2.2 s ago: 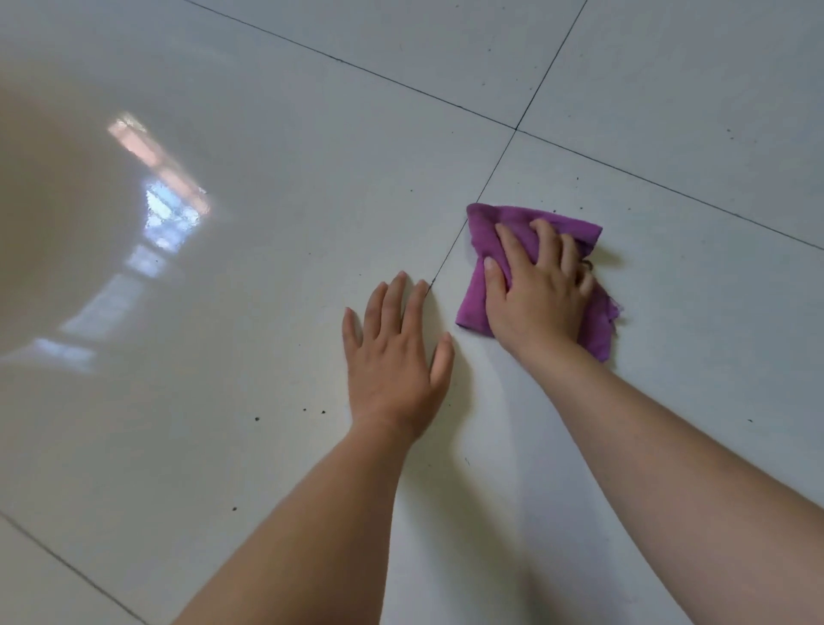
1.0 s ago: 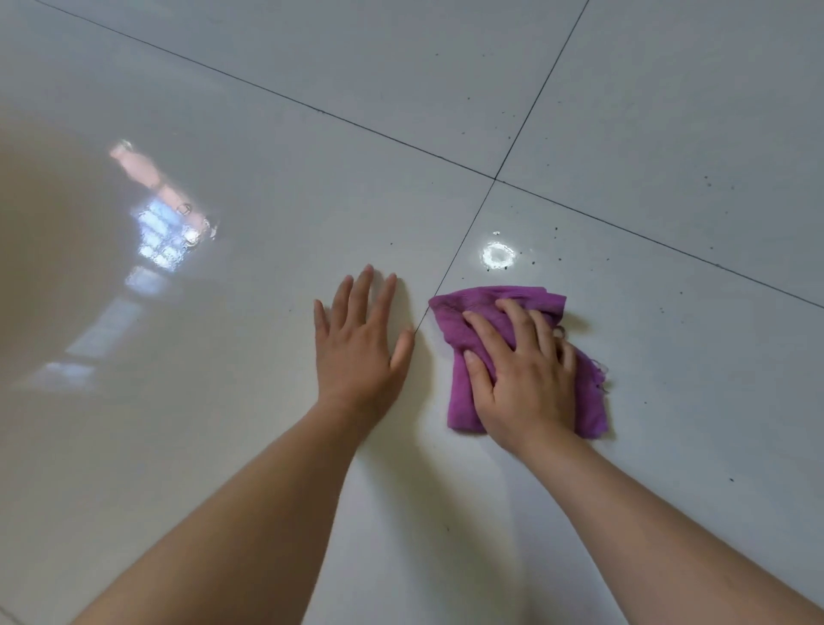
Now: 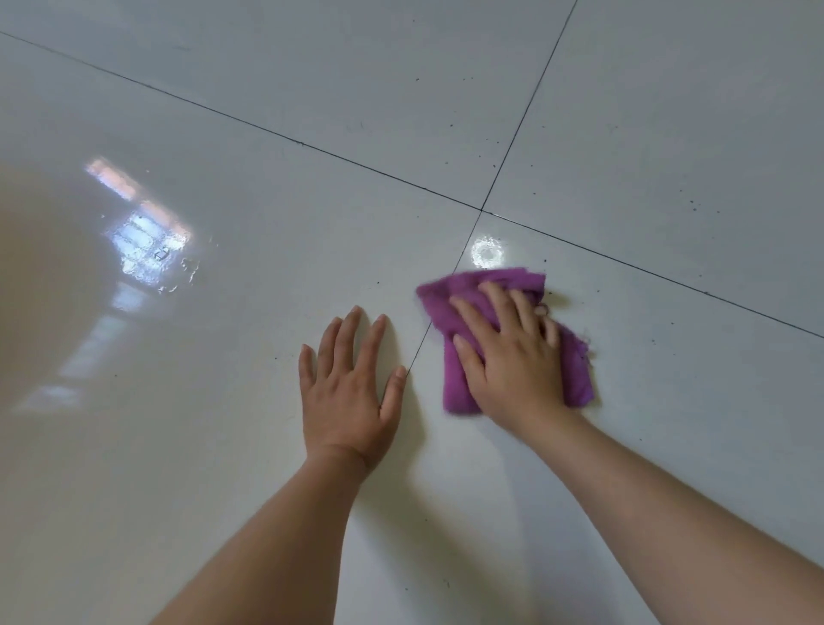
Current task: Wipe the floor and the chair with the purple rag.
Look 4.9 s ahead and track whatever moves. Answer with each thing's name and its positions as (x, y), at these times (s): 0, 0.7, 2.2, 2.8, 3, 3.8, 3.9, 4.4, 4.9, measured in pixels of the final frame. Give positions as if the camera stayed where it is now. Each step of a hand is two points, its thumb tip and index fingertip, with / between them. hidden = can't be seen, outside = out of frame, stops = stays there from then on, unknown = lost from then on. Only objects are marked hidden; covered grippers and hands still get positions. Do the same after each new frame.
purple rag: (502, 340) (544, 388) (268, 322) (196, 262) (183, 289) (208, 308) (198, 269) (270, 371) (308, 379)
left hand: (397, 367)/(378, 316) (358, 398)/(361, 353) (88, 354)/(68, 317) (96, 353)/(78, 319) (99, 354)/(78, 320) (103, 356)/(82, 324) (102, 356)/(81, 324) (98, 353)/(78, 320) (105, 355)/(101, 312)
right hand: (464, 337)/(466, 302) (499, 380)/(495, 343) (221, 326)/(233, 293) (141, 266)/(157, 232) (140, 302)/(146, 273) (166, 322)/(173, 292) (147, 279)/(161, 248) (234, 383)/(242, 340) (266, 385)/(276, 343)

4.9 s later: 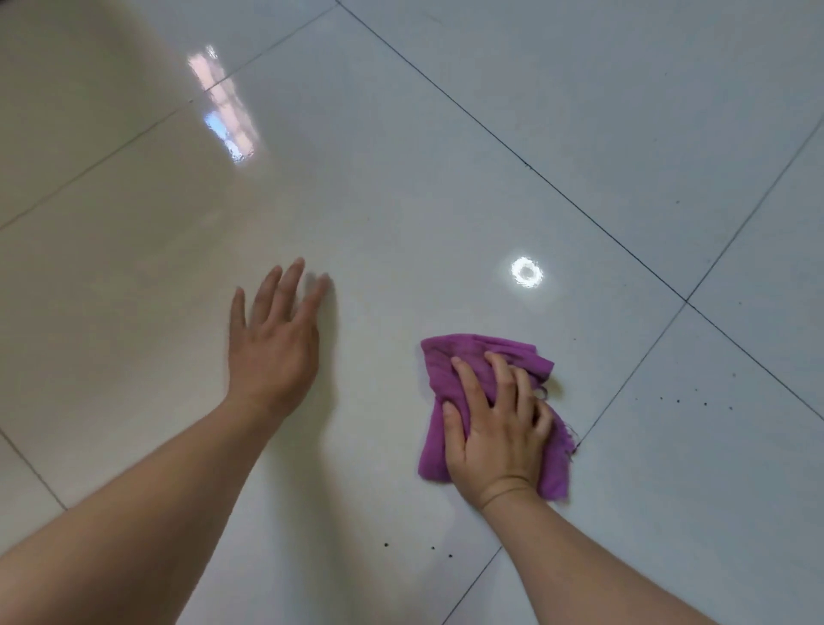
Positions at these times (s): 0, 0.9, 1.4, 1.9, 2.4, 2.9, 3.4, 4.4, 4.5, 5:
purple rag: (493, 412) (518, 265) (517, 305) (558, 409) (557, 408) (607, 362) (601, 311) (609, 414) (609, 414) (634, 513)
left hand: (312, 321)/(309, 273) (414, 286)/(404, 247) (416, 288)/(404, 249) (415, 291)/(405, 250) (495, 299)/(500, 265) (502, 299)/(509, 261) (497, 300)/(507, 264) (494, 329)/(497, 294) (500, 415)/(504, 371) (501, 443)/(510, 397)
right hand: (449, 402)/(462, 362) (481, 255)/(489, 226) (478, 295)/(492, 264) (515, 391)/(531, 353) (515, 389)/(530, 353) (572, 338)/(588, 312) (566, 299)/(570, 269) (564, 392)/(583, 357) (566, 391)/(583, 357) (608, 495)/(607, 456)

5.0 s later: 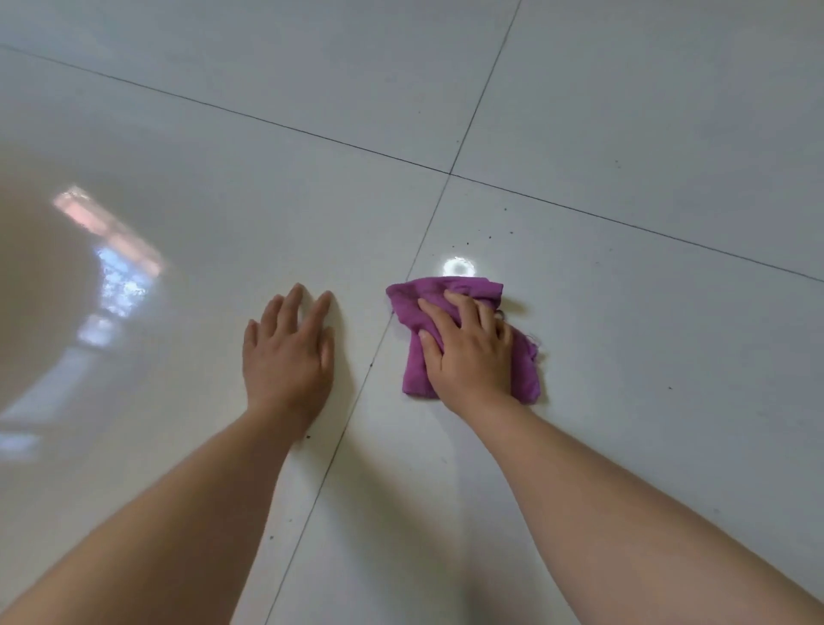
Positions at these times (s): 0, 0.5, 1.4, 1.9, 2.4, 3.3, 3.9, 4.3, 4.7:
purple rag: (461, 338) (613, 451) (671, 540) (469, 540) (459, 473) (477, 532) (569, 567) outside hidden
left hand: (323, 328)/(322, 291) (517, 450)/(494, 383) (493, 502)/(477, 429) (355, 561)/(282, 490) (352, 559)/(282, 486) (347, 565)/(291, 491) (411, 611)/(388, 511) outside/(702, 598) unknown
right hand: (427, 329)/(427, 307) (572, 434)/(576, 402) (611, 523)/(621, 472) (419, 555)/(418, 495) (402, 475)/(415, 425) (426, 544)/(426, 493) (539, 555)/(535, 515) outside unknown

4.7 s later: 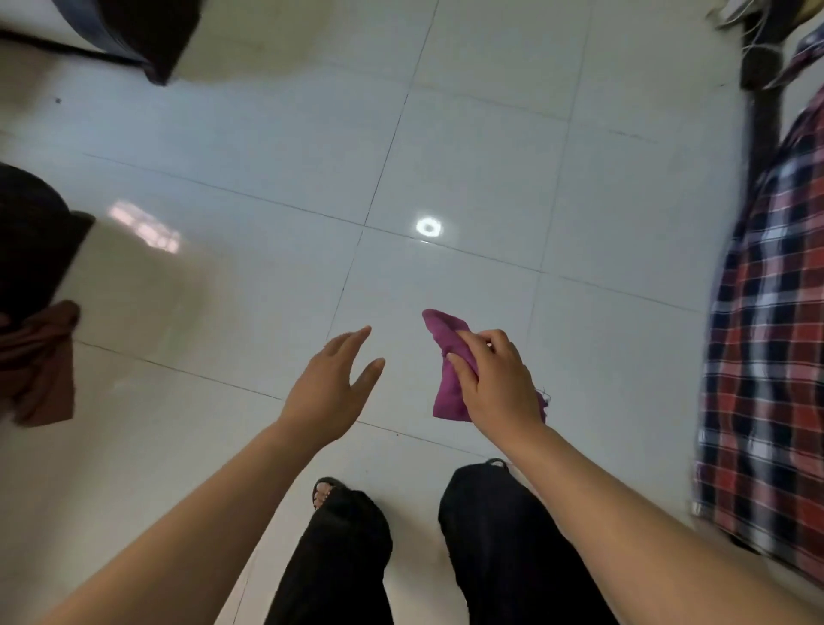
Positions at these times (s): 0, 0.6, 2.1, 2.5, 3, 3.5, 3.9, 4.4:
purple rag: (462, 369) (586, 344) hidden hidden hidden hidden hidden hidden
left hand: (380, 358)/(368, 321) (437, 322)/(395, 231) unknown
right hand: (454, 352)/(456, 332) (573, 300)/(557, 253) unknown

